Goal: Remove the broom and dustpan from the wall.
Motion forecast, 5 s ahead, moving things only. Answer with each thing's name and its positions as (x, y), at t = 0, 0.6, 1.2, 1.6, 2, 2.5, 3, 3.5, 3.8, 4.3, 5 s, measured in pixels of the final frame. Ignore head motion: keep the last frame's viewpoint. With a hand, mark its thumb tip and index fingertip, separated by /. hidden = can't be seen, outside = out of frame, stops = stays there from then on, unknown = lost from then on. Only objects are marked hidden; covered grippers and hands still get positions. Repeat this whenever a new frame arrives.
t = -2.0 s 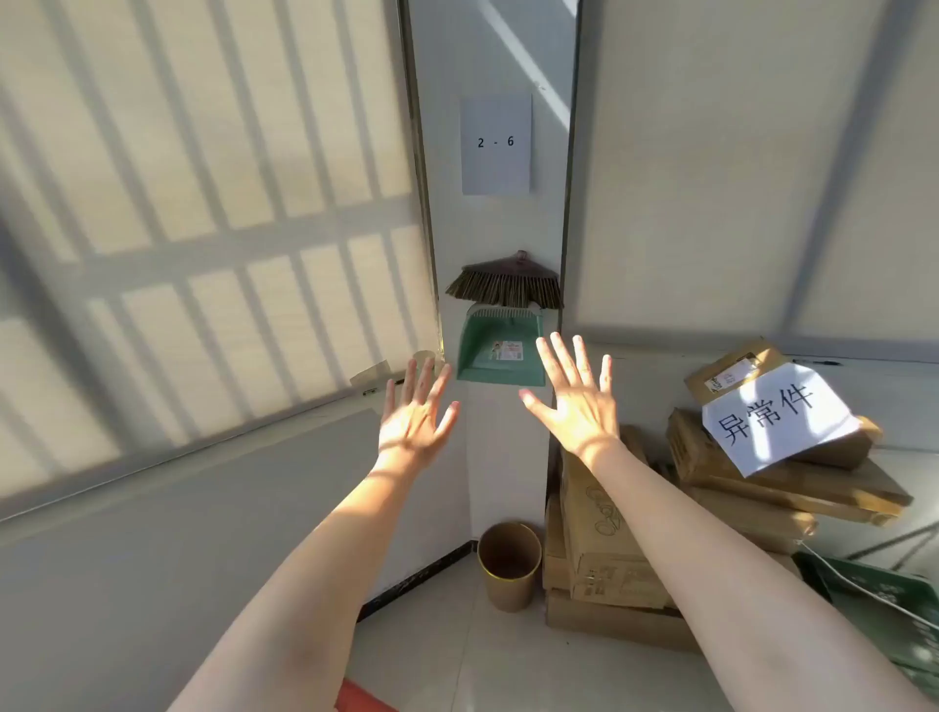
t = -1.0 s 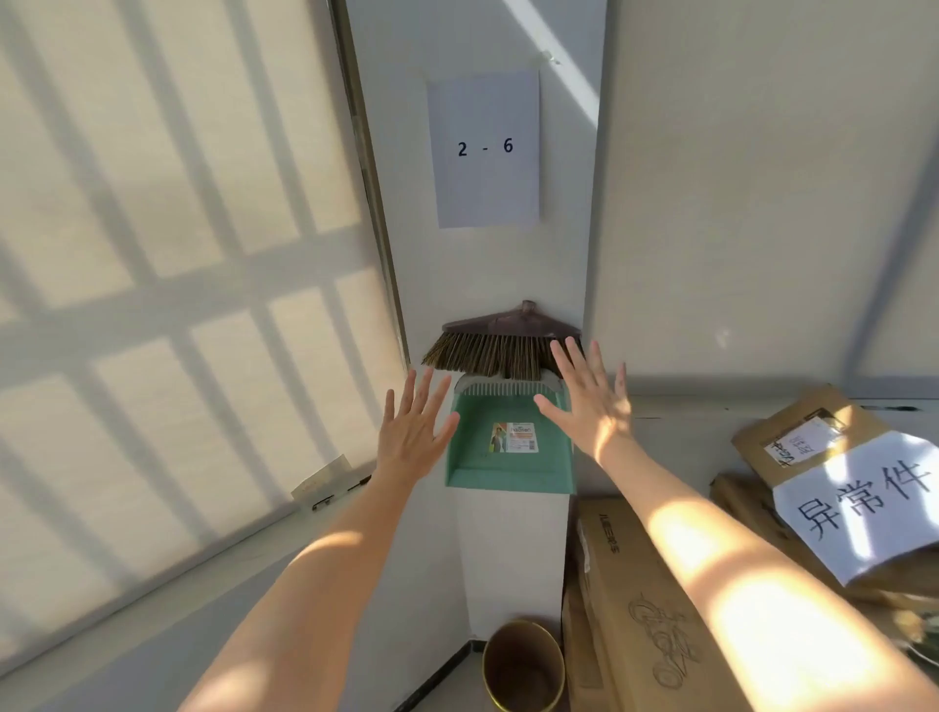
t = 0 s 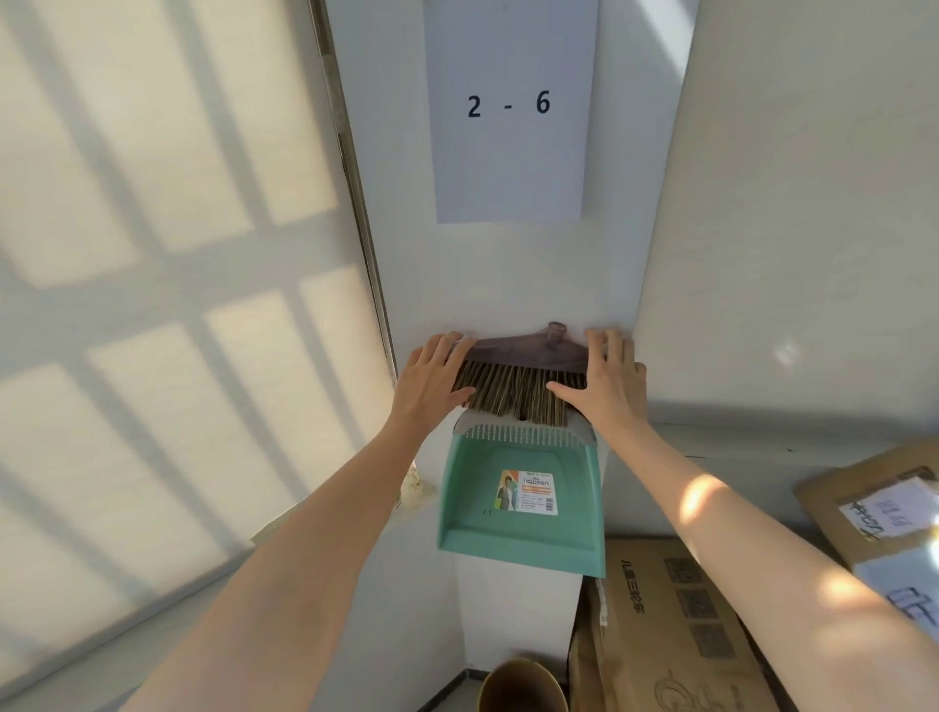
purple broom head with brown bristles: (519, 370) (524, 370) (525, 367) (523, 370) (543, 377) (599, 325) (632, 364) (607, 359) (569, 351) (465, 373) (159, 622)
green dustpan with grey comb edge: (522, 492) (522, 492) (522, 492) (522, 492) (522, 492) (522, 492) (523, 489) (535, 491) (524, 487) (429, 521) outside
left hand: (473, 388)/(468, 342) (467, 373)/(462, 335) (461, 365)/(454, 332) (459, 372)/(451, 350) (464, 367)/(458, 346) (497, 422)/(475, 379) (515, 448)/(522, 399) (522, 445)/(521, 397) (500, 447)/(494, 399) (385, 495)/(352, 475) outside
right hand: (550, 390)/(591, 345) (558, 388)/(594, 352) (561, 382)/(592, 346) (558, 384)/(584, 355) (556, 397)/(579, 370) (626, 345)/(659, 341) (654, 382)/(681, 368) (630, 376)/(650, 366) (595, 364)/(630, 358) (485, 388)/(514, 381) (183, 640)/(246, 613)

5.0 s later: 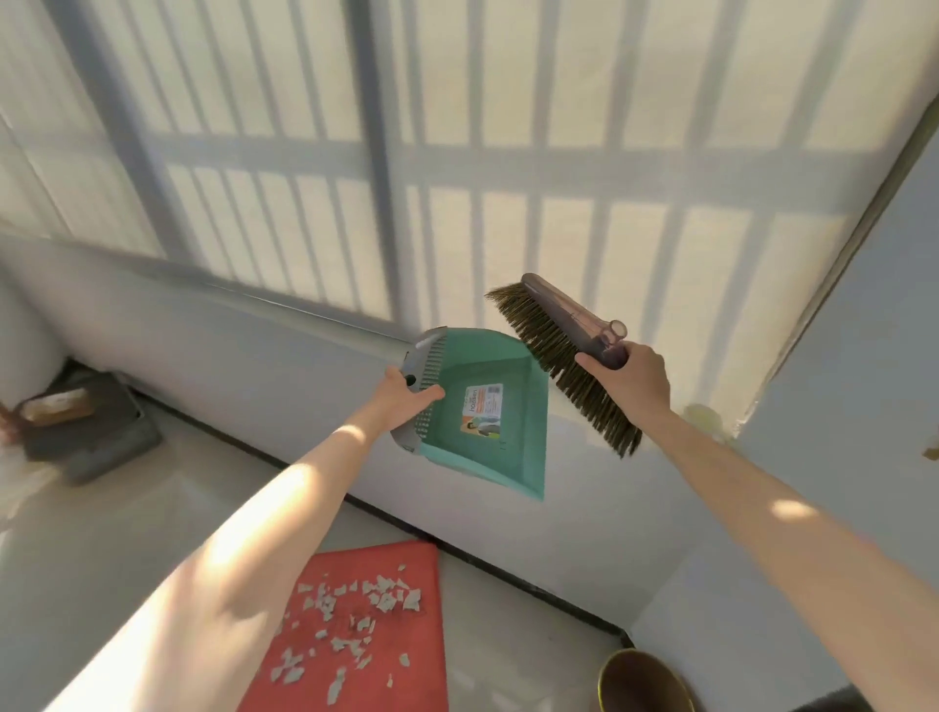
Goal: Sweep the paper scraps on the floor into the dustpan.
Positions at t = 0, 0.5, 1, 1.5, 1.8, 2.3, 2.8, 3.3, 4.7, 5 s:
purple broom head with brown bristles: (566, 345) (342, 390) (202, 442) (187, 457) (191, 468) (179, 505) (265, 572) (353, 613) (393, 606) (361, 613)
green dustpan with grey comb edge: (478, 410) (274, 436) (116, 500) (118, 516) (106, 528) (122, 530) (230, 598) (264, 635) (250, 652) (258, 655)
left hand: (444, 390)/(402, 380) (211, 439)/(180, 443) (21, 528)/(1, 555) (24, 546)/outside (22, 546)/outside (57, 538)/(46, 546) (192, 607)/(181, 608) (234, 651)/(220, 652) (228, 665)/(209, 669) (233, 675)/(221, 677)
right hand: (579, 354)/(604, 373) (349, 397)/(369, 411) (205, 442)/(235, 459) (188, 456)/(223, 473) (193, 472)/(216, 481) (184, 505)/(194, 521) (269, 574)/(276, 585) (352, 618)/(370, 605) (389, 611)/(398, 610) (360, 618)/(369, 616)

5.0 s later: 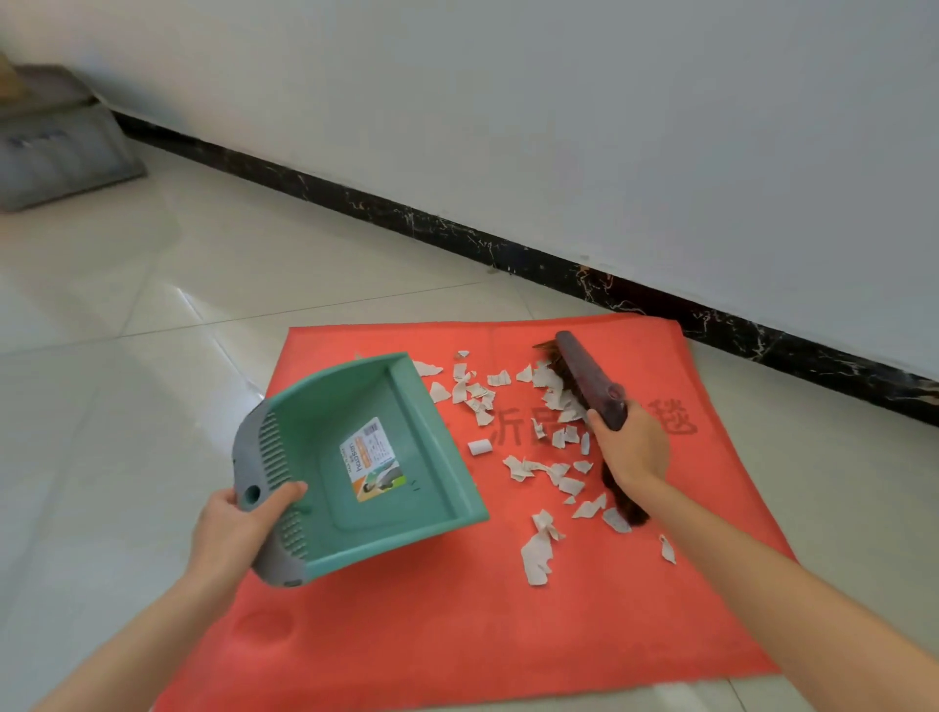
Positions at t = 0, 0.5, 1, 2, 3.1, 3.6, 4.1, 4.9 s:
purple broom head with brown bristles: (591, 402) (657, 401) (586, 436) (568, 478) (330, 452) (315, 460) (439, 471) (369, 350)
green dustpan with grey comb edge: (358, 465) (306, 500) (299, 500) (199, 553) (151, 588) (189, 578) (184, 577) (234, 551)
white paper scraps: (528, 433) (496, 440) (495, 446) (470, 440) (462, 418) (457, 428) (467, 401) (479, 404)
left hand: (309, 489)/(275, 497) (251, 527)/(209, 532) (243, 532)/(213, 537) (136, 584)/(78, 600) (75, 616)/(12, 639) (117, 607)/(55, 622) (113, 604)/(56, 627) (179, 573)/(120, 592)
right hand: (595, 410)/(611, 411) (666, 416)/(685, 415) (588, 460)/(602, 467) (550, 486)/(569, 487) (341, 449)/(353, 439) (325, 463)/(339, 453) (452, 475)/(465, 470) (367, 351)/(395, 350)

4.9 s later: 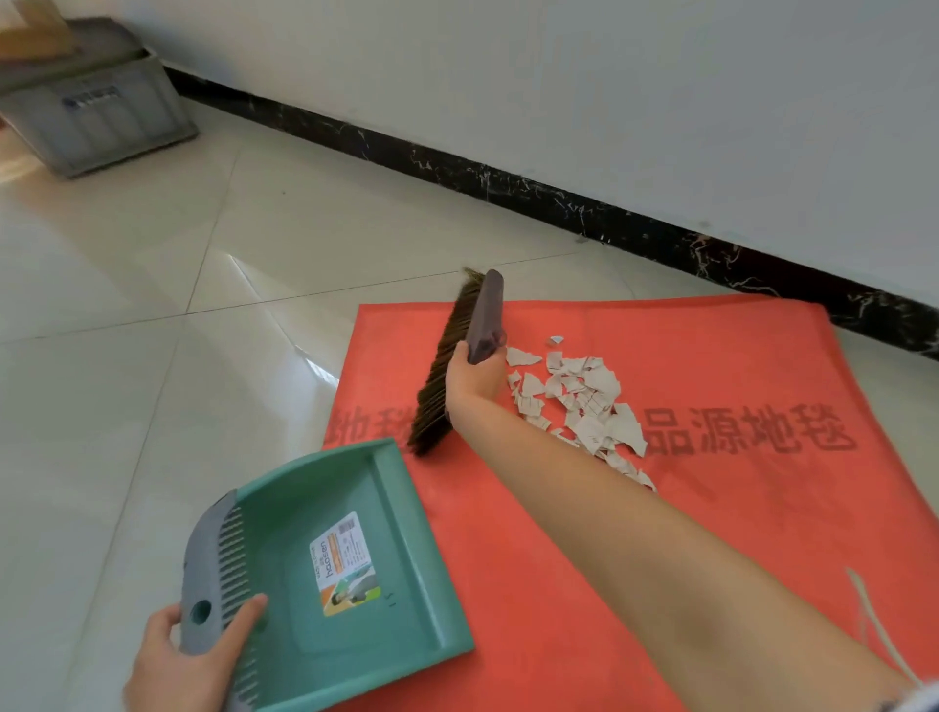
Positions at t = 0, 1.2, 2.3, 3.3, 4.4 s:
purple broom head with brown bristles: (464, 341) (597, 339) (749, 396) (718, 402) (512, 527)
green dustpan with grey comb edge: (329, 573) (329, 578) (411, 542) (407, 549) (355, 555)
white paper scraps: (584, 404) (586, 440) (595, 471) (585, 472) (550, 454)
left hand: (274, 601)/(214, 618) (276, 602)/(211, 618) (358, 554)/(298, 554) (355, 561)/(294, 561) (297, 571)/(234, 578)
right hand: (463, 343)/(491, 340) (626, 366)/(621, 352) (753, 418)/(766, 402) (714, 401)/(737, 384) (528, 529)/(531, 512)

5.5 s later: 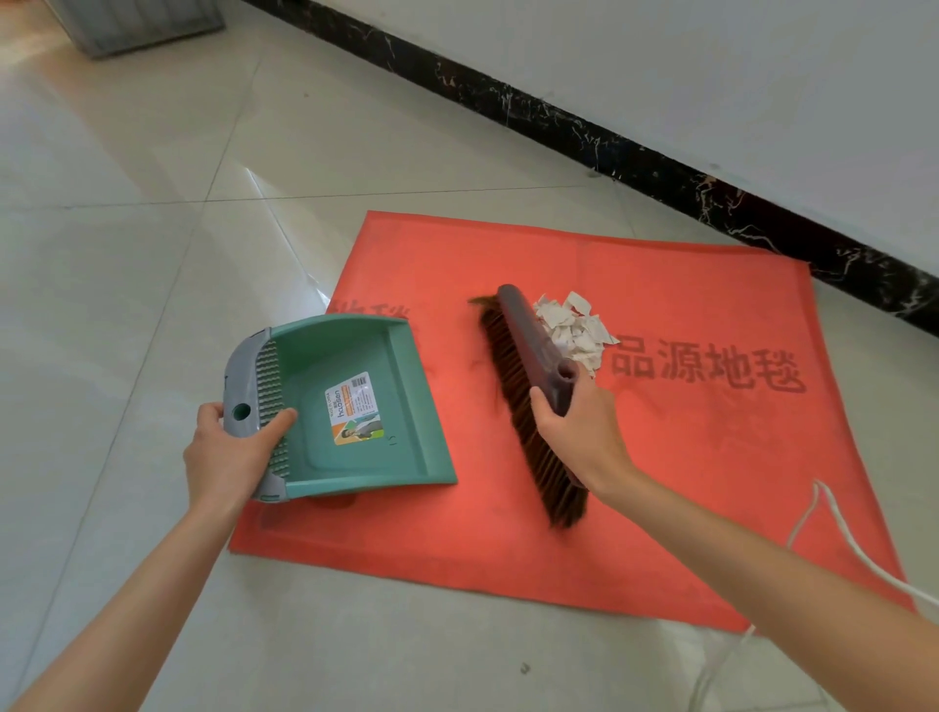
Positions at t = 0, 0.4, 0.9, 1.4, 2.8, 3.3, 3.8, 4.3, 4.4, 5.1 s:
purple broom head with brown bristles: (536, 382) (544, 400) (695, 361) (619, 358) (596, 337) (574, 372) (506, 373) (607, 319) (605, 342) (554, 318)
green dustpan with grey comb edge: (342, 408) (342, 408) (393, 399) (415, 398) (415, 410) (417, 407) (427, 412) (431, 410) (429, 411) (405, 407)
white paper scraps: (575, 332) (583, 339) (578, 361) (557, 354) (559, 391) (536, 400) (461, 406) (442, 414) (440, 414) (407, 414)
left hand: (292, 409)/(244, 411) (291, 409)/(242, 412) (350, 397)/(299, 394) (373, 395)/(323, 391) (372, 412)/(323, 414) (378, 405)/(332, 400) (398, 411)/(352, 404) (393, 407)/(342, 406) (390, 408)/(340, 404) (372, 404)/(315, 400)
right hand: (536, 388)/(549, 369) (550, 397)/(563, 392) (683, 379)/(705, 360) (614, 355)/(629, 335) (633, 358)/(642, 348) (578, 386)/(589, 378) (509, 388)/(521, 385) (611, 351)/(629, 341) (609, 378)/(628, 366) (559, 328)/(576, 303)

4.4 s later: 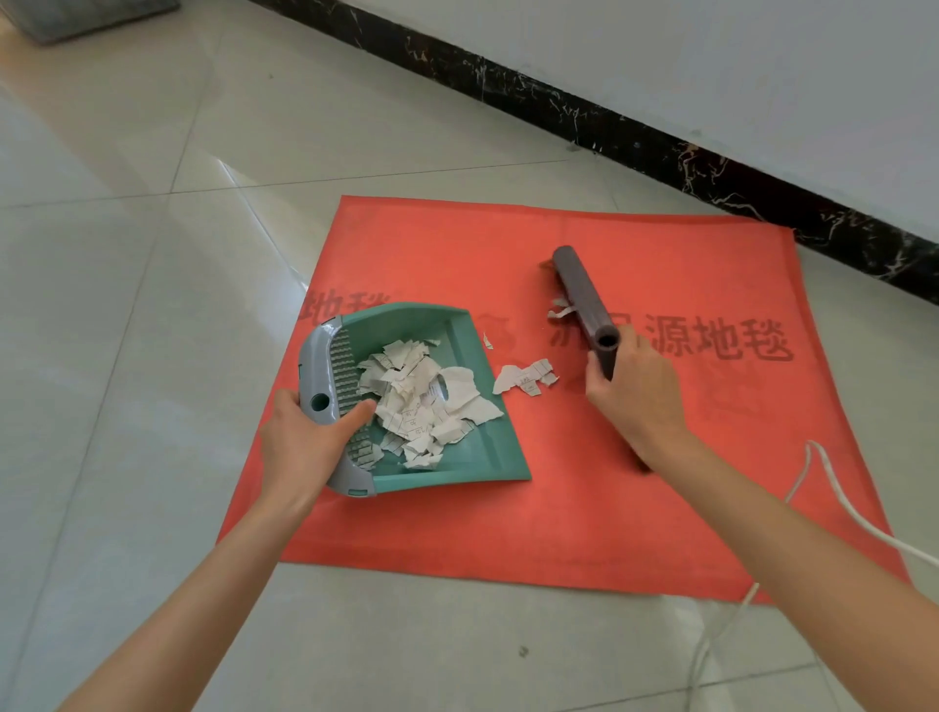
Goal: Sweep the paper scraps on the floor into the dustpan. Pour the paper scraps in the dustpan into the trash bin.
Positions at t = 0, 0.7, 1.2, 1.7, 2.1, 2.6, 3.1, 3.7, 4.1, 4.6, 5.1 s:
purple broom head with brown bristles: (590, 320) (535, 297) (495, 383) (516, 386) (455, 401) (462, 411) (476, 291) hidden hidden hidden hidden
green dustpan with grey comb edge: (412, 399) (388, 397) (389, 403) (365, 403) (368, 403) (371, 402) (391, 349) hidden hidden hidden hidden
white paper scraps: (424, 402) (389, 404) (391, 412) (365, 408) (367, 411) (368, 412) (389, 359) hidden hidden hidden hidden
left hand: (372, 398)/(319, 398) (352, 396)/(292, 395) (353, 405)/(297, 409) (327, 410)/(272, 420) (340, 407)/(285, 414) (338, 392)/(311, 403) (361, 376)/(329, 355) unknown
right hand: (596, 356)/(614, 343) (541, 307)/(558, 280) (502, 394)/(508, 369) (517, 411)/(531, 390) (460, 423)/(470, 407) (468, 449)/(480, 429) (482, 311)/(495, 302) unknown

